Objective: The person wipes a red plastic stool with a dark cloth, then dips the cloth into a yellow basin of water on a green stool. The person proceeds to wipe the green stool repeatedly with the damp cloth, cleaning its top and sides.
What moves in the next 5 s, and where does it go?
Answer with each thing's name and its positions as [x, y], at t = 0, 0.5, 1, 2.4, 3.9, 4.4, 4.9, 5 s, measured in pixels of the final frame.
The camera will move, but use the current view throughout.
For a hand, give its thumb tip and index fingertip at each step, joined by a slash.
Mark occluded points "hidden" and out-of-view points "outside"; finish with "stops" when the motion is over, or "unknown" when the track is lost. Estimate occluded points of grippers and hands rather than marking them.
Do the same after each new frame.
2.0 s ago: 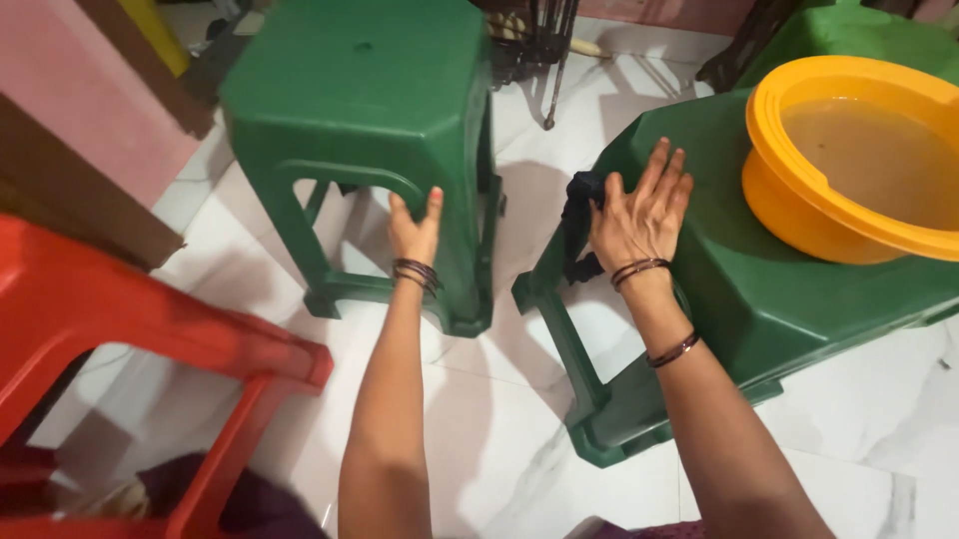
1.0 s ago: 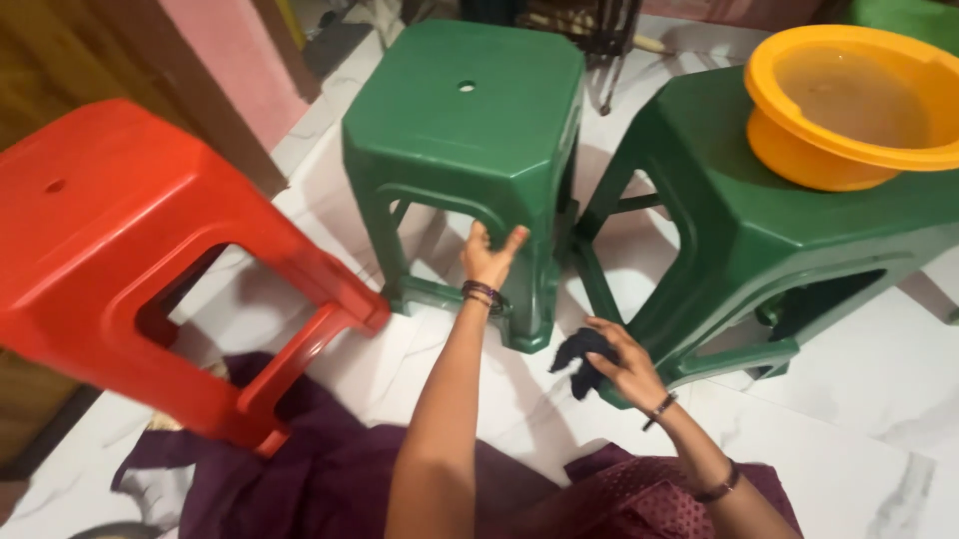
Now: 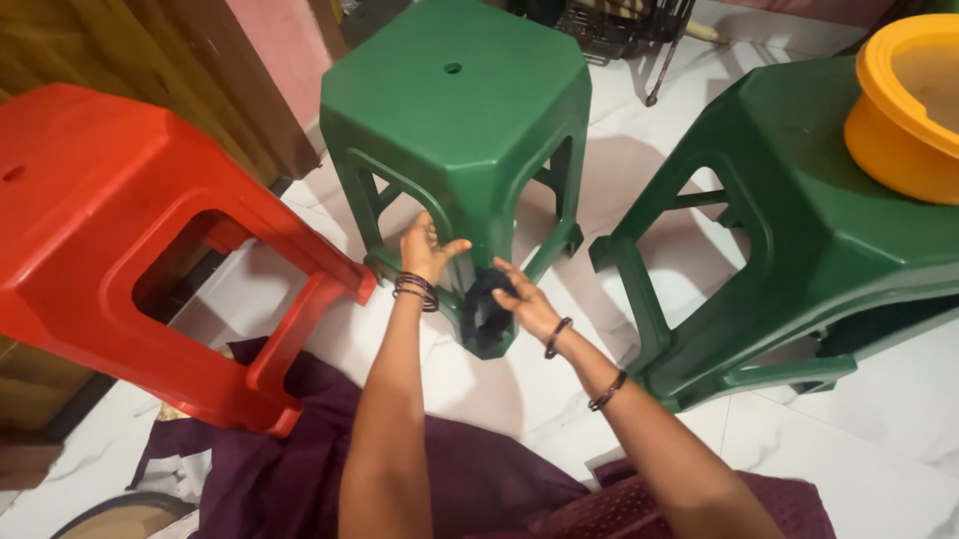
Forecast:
green plastic stool: [457, 157] [454, 222] [464, 278] [494, 274] stops
dark cloth: [487, 305] [572, 314] [595, 351] [539, 227] [489, 120] [593, 158] [600, 138] [602, 153]
left hand: [470, 245]/[447, 217] [565, 288]/[526, 281] [582, 326]/[551, 323] [495, 115]/[462, 150] outside [603, 182]/[535, 167] [418, 165]/[425, 167] [330, 142]/[341, 146]
right hand: [496, 291]/[492, 272] [584, 293]/[580, 282] [608, 339]/[599, 317] [577, 158]/[569, 163] [571, 146]/[573, 158] outside unknown

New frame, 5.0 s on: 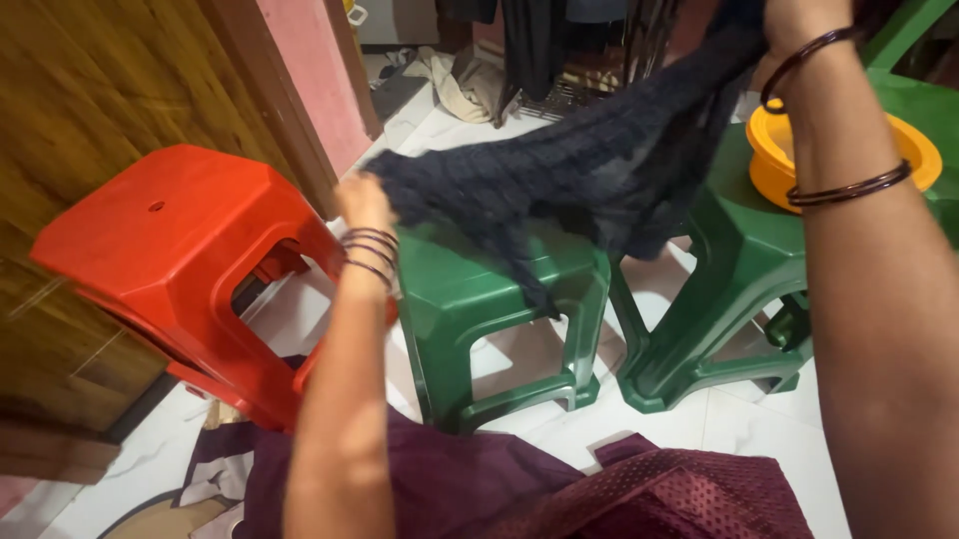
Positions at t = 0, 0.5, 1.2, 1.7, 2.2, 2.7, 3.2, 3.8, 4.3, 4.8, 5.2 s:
dark cloth: [577, 172] [528, 156] [514, 238] [517, 204] [440, 194] [462, 264] [438, 253] [455, 214] [525, 204] [444, 225] [470, 256]
left hand: [379, 171]/[387, 174] [490, 138]/[493, 144] [426, 228]/[410, 213] [430, 234]/[419, 222] [395, 207]/[382, 205] [397, 206]/[371, 204] [412, 214]/[379, 195] [421, 235]/[403, 212] [418, 225]/[408, 215] [407, 208]/[395, 206] [407, 215]/[397, 212]
right hand: outside [588, 149]/[586, 142] [481, 234]/[487, 202] [490, 164]/[502, 142] [401, 209]/[396, 183] [437, 285]/[429, 265] [402, 237]/[387, 207] [437, 174]/[434, 155] [536, 203]/[528, 177] [429, 259]/[426, 221] [477, 262]/[462, 234]

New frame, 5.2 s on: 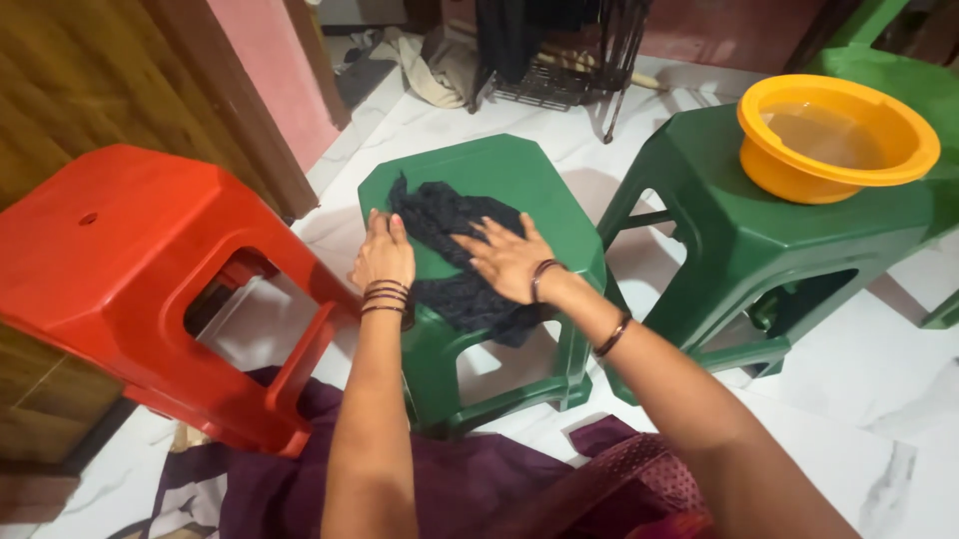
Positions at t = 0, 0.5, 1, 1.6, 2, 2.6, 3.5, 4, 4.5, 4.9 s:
dark cloth: [468, 258] [552, 237] [537, 226] [536, 201] [569, 240] [538, 194] [542, 185] [447, 180] [436, 184] [419, 217]
left hand: [396, 216]/[384, 213] [434, 225]/[415, 206] [473, 239]/[433, 206] [479, 229]/[425, 209] [486, 228]/[426, 206] [490, 247]/[435, 211] [481, 232]/[431, 216] [466, 225]/[391, 203] [481, 325]/[363, 255] [466, 308]/[343, 258]
right hand: [476, 264]/[457, 234] [570, 235]/[562, 204] [528, 211]/[530, 178] [527, 195]/[544, 158] [554, 248]/[565, 205] [458, 161]/[482, 136] [485, 154]/[491, 128] [397, 223]/[374, 195] [383, 217]/[371, 188] [393, 284]/[376, 248]

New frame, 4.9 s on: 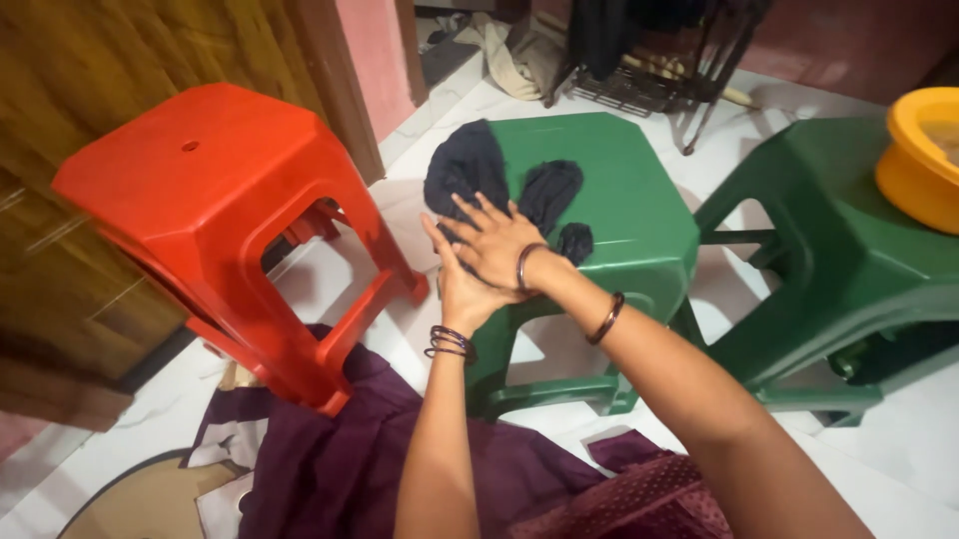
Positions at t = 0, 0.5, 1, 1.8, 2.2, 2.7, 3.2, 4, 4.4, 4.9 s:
green plastic stool: [569, 255] [569, 255] [569, 255] [569, 255] [569, 255] [569, 255] [569, 255] [569, 255] [602, 240] [565, 245]
dark cloth: [494, 192] [599, 197] [564, 208] [618, 193] [557, 226] [639, 237] [555, 242] [497, 306] [515, 277] [568, 295]
left hand: [529, 288]/[418, 220] [531, 286]/[425, 220] [535, 288]/[464, 225] [506, 238]/[492, 213] [476, 227]/[480, 216] [493, 226]/[505, 214] [465, 212]/[480, 196] [465, 301]/[467, 293] [544, 288]/[531, 277] [608, 292]/[592, 278]
right hand: [460, 254]/[447, 217] [623, 242]/[618, 215] [504, 213]/[487, 191] [555, 206]/[564, 185] [525, 261]/[522, 214] [630, 273]/[614, 209] [529, 286]/[497, 232] [529, 330]/[493, 274] [586, 251]/[567, 201] [537, 225]/[531, 193]

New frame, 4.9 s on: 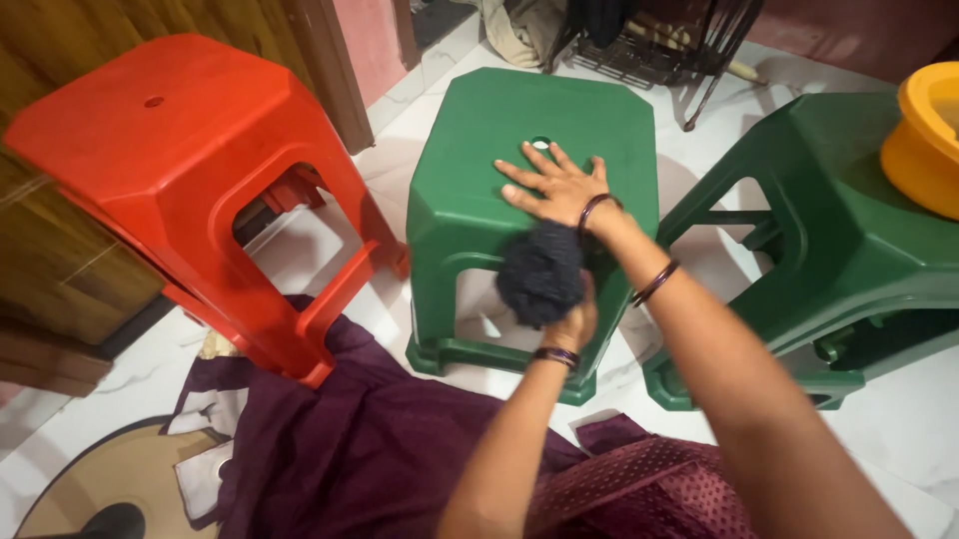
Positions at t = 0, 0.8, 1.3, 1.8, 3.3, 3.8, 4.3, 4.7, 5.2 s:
green plastic stool: [532, 222] [520, 224] [509, 230] [516, 229] [522, 229] [520, 228] [517, 228] [515, 229] [509, 225]
dark cloth: [539, 274] [445, 262] [549, 301] [405, 272] [508, 302] [503, 305] [501, 297] [437, 278] [391, 237]
left hand: [580, 273]/[566, 257] [512, 259]/[475, 249] [578, 324]/[566, 285] [476, 266]/[431, 247] [559, 325]/[548, 310] [547, 325]/[543, 312] [544, 320]/[540, 307] [475, 275]/[459, 261] [422, 221]/[403, 201]
right hand: [505, 198]/[503, 163] [509, 182]/[496, 165] [515, 175]/[500, 165] [515, 181]/[504, 166] [513, 188]/[505, 167] [512, 188]/[503, 169] [512, 188]/[503, 169] [512, 192]/[503, 169] [509, 199]/[502, 168]

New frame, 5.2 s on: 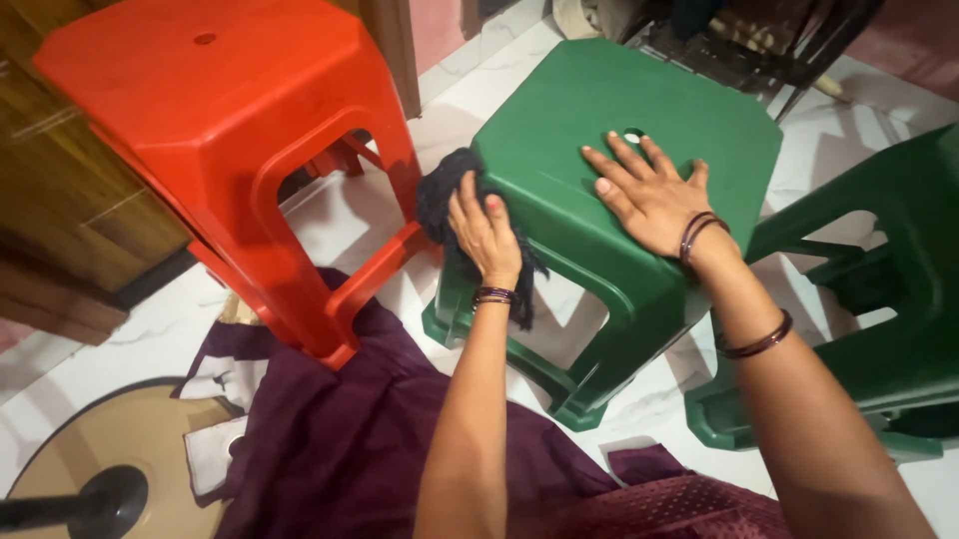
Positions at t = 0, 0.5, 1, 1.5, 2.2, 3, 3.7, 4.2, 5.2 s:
green plastic stool: [607, 217] [614, 217] [621, 212] [620, 205] [607, 189] [608, 191] [614, 197] [576, 204] [571, 211]
dark cloth: [457, 213] [444, 214] [477, 192] [604, 296] [626, 260] [628, 255] [724, 329] [732, 168] [614, 213]
left hand: [494, 199]/[473, 175] [461, 195]/[465, 169] [521, 185]/[498, 158] [657, 320]/[648, 300] [692, 271]/[685, 248] [668, 277]/[677, 256] [797, 317]/[787, 289] [563, 245]/[545, 239] [560, 261]/[562, 255]
right hand: [597, 187]/[590, 152] [599, 181]/[591, 148] [600, 167]/[596, 135] [605, 161]/[610, 128] [678, 146]/[662, 141] [673, 150]/[654, 144] [745, 307]/[720, 288] [781, 123]/[789, 90] [585, 271]/[545, 221]

